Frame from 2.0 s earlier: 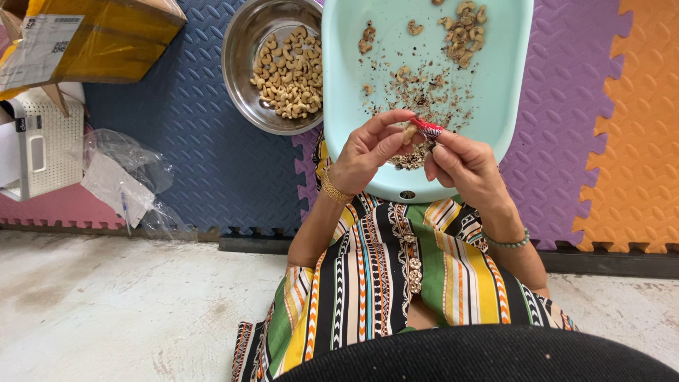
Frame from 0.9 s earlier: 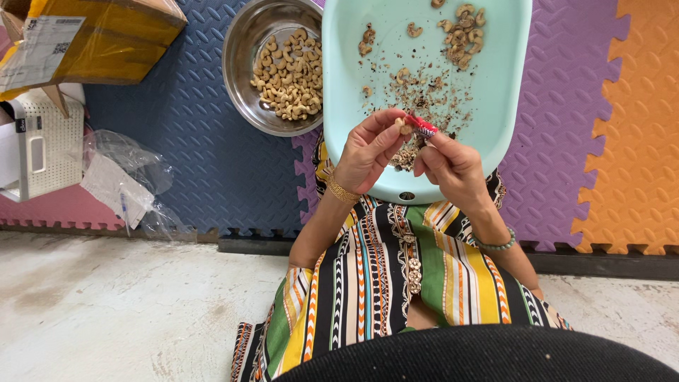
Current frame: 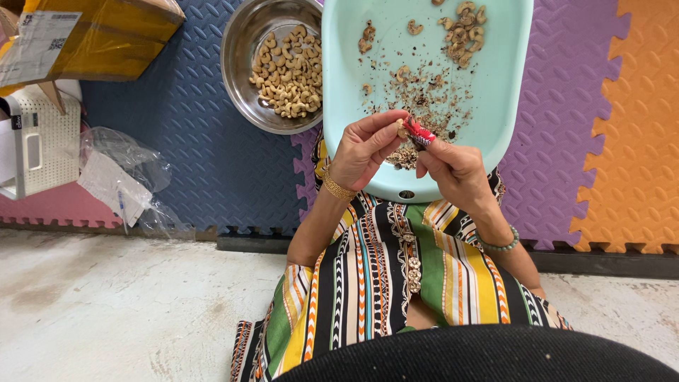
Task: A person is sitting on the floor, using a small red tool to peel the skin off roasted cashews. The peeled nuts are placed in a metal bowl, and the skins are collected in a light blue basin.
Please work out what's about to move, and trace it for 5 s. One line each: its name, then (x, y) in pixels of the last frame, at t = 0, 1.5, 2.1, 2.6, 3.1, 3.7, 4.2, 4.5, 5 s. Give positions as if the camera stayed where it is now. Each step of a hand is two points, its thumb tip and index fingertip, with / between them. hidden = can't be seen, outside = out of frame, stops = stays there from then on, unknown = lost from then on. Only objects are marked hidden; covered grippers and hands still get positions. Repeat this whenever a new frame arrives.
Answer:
cashew nut: (402, 128) (403, 130) (404, 123) (406, 127) (409, 131) (409, 118) (408, 111) (407, 111) (409, 116)
small peeling knife: (419, 146) (435, 139) (420, 142) (418, 144) (420, 148) (421, 146) (429, 136) stops
right hand: (424, 155)/(415, 143) (442, 143)/(430, 129) (424, 150)/(418, 127) (422, 150)/(416, 133) (425, 153)/(417, 135) (425, 153)/(417, 128) (435, 144)/(428, 127) (432, 141)/(425, 118) (435, 139)/(427, 111)

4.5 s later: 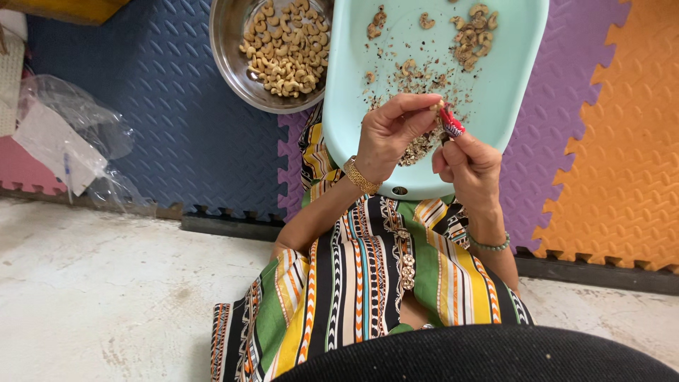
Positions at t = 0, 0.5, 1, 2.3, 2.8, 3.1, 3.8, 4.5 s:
cashew nut: (439, 108) (439, 114) (438, 106) (439, 109) (436, 116) (434, 123) stops
left hand: (430, 115)/(436, 97) (430, 117)/(438, 98) (429, 116)/(435, 97) (430, 115)/(437, 99) (425, 114)/(432, 103) (428, 116)/(435, 109) (427, 122)/(433, 114) (423, 116)/(434, 107)
right hand: (448, 142)/(446, 119) (457, 142)/(455, 112) (447, 143)/(448, 112) (449, 142)/(446, 115) (452, 147)/(448, 120) (449, 153)/(442, 131) (446, 155)/(439, 133) (444, 144)/(443, 118)

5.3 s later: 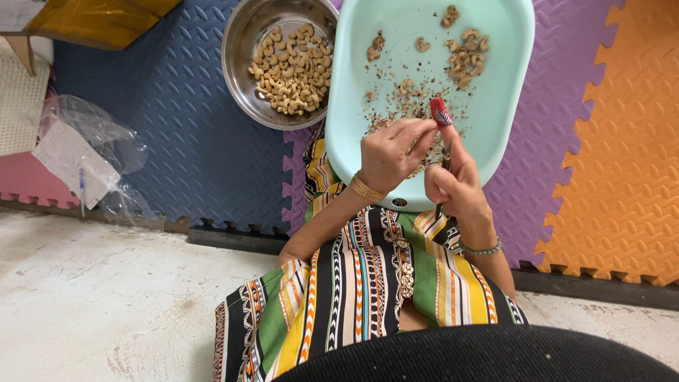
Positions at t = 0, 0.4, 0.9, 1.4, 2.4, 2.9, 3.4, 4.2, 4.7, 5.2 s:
small peeling knife: (446, 166) (477, 162) (454, 163) (447, 152) (435, 154) (434, 163) (431, 164) (431, 160) (430, 155) (436, 154)
left hand: (436, 134)/(436, 121) (442, 143)/(445, 135) (437, 151)/(439, 146) (412, 132)/(426, 109) (411, 132)/(419, 115) (415, 134)/(422, 122) (419, 140)/(422, 124) (418, 135)/(424, 124) stops
right hand: (435, 171)/(442, 114) (490, 165)/(448, 123) (461, 163)/(444, 134) (450, 156)/(438, 137) (439, 162)/(430, 137) (435, 170)/(430, 144) (435, 172)/(428, 147) (432, 166)/(427, 151) (434, 162)/(425, 151) (437, 157)/(432, 138)

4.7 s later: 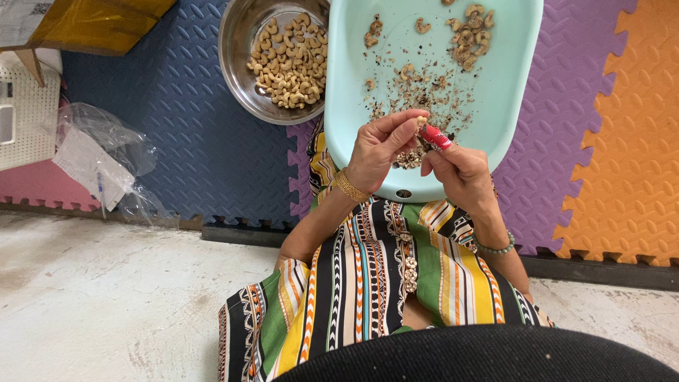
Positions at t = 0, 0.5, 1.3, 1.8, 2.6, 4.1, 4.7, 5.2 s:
small peeling knife: (428, 146) (433, 145) (433, 145) (431, 142) (433, 142) (423, 135) (429, 136) (432, 131)
left hand: (414, 121)/(423, 110) (414, 124)/(422, 113) (411, 120)/(421, 110) (410, 120)/(420, 109) (411, 117)/(421, 105) (407, 111)/(415, 97) (407, 111)/(419, 98) (408, 108)/(421, 96)
right hand: (432, 153)/(422, 142) (435, 148)/(428, 129) (432, 153)/(428, 130) (431, 148)/(427, 123) (434, 151)/(426, 125) (426, 143)/(421, 116) (431, 144)/(424, 117) (431, 138)/(423, 111)

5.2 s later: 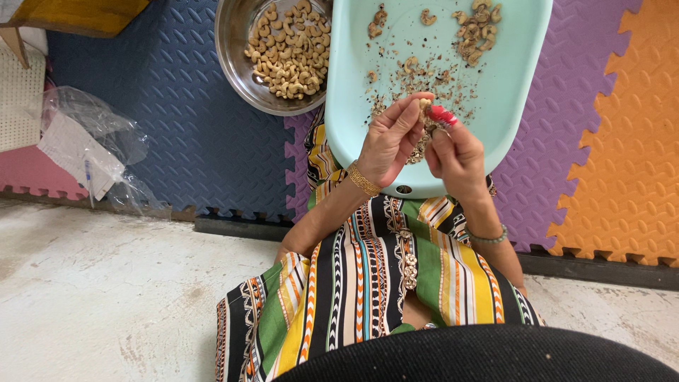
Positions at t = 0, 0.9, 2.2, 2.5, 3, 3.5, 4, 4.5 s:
small peeling knife: (437, 127) (450, 133) (439, 139) (441, 141) (436, 136) (447, 134) (442, 139) (443, 140)
left hand: (415, 102)/(428, 91) (415, 110)/(428, 97) (419, 120)/(424, 105) (420, 121)/(426, 104) (418, 119)/(424, 101) (415, 116)/(422, 97) (417, 122)/(418, 104) (418, 125)/(425, 108)
right hand: (437, 134)/(430, 106) (454, 139)/(447, 110) (442, 142)/(436, 118) (446, 144)/(440, 117) (438, 143)/(435, 115) (452, 138)/(440, 114) (444, 145)/(443, 114) (445, 146)/(444, 115)

